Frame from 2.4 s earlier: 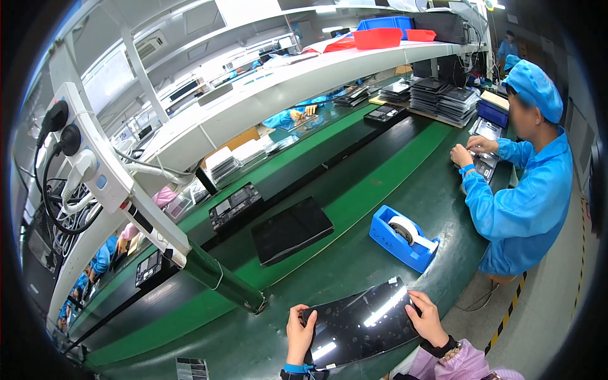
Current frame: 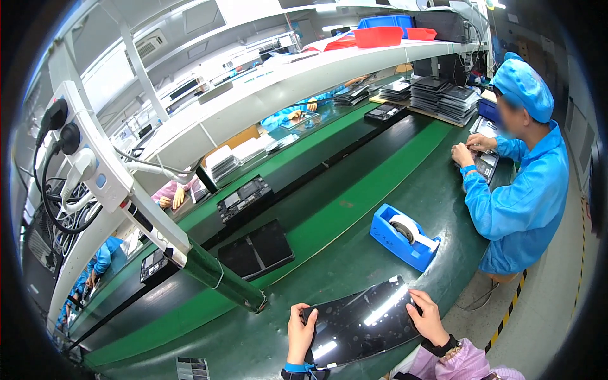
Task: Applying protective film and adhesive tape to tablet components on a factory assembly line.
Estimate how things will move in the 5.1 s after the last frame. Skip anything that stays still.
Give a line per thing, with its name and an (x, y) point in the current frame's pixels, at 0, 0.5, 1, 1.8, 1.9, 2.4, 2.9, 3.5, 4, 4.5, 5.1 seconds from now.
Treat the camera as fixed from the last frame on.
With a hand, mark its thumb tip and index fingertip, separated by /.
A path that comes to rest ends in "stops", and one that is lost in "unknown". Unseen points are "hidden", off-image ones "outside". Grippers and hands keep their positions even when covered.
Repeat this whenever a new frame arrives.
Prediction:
black tablet with protective film: (362, 323) (361, 323) (362, 323) (351, 321) (350, 321) (355, 326) (358, 330) hidden hidden hidden (348, 341)
black tablet with protective film: (256, 251) (256, 251) (256, 251) (256, 251) (256, 251) (256, 251) (256, 251) (256, 251) (144, 290) (126, 294) (261, 219)

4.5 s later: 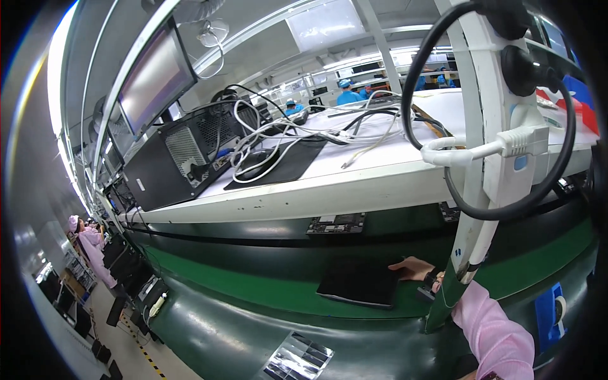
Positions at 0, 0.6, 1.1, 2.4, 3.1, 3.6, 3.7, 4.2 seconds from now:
black tablet with protective film: hidden outside outside (497, 374) stops
black tablet with protective film: (359, 281) (503, 252) hidden outside outside outside outside outside
left hand: (457, 345)/(453, 341) (468, 364)/(468, 364) (471, 373)/(475, 374) (462, 361)/(468, 363) (462, 362)/(465, 364) (460, 375)/(464, 371) stops
right hand: (398, 271)/(393, 266) (516, 228)/(515, 226) unknown

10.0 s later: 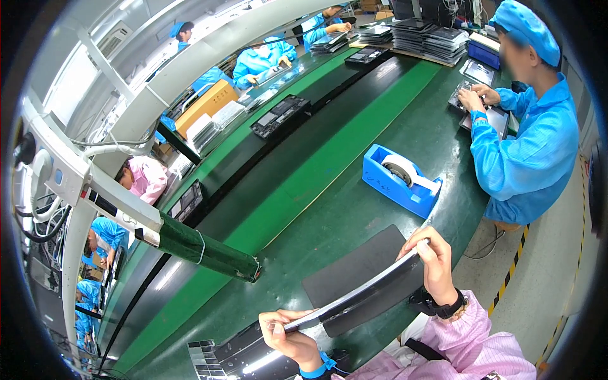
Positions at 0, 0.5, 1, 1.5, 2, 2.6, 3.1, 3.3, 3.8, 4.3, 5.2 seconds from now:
left hand: (273, 325)/(281, 319) (273, 325)/(281, 320) (273, 325)/(280, 320) (306, 320)/(279, 311) (316, 319)/(289, 315) (304, 322)/(276, 314) (306, 323)/(292, 313) (306, 323)/(296, 314) stops

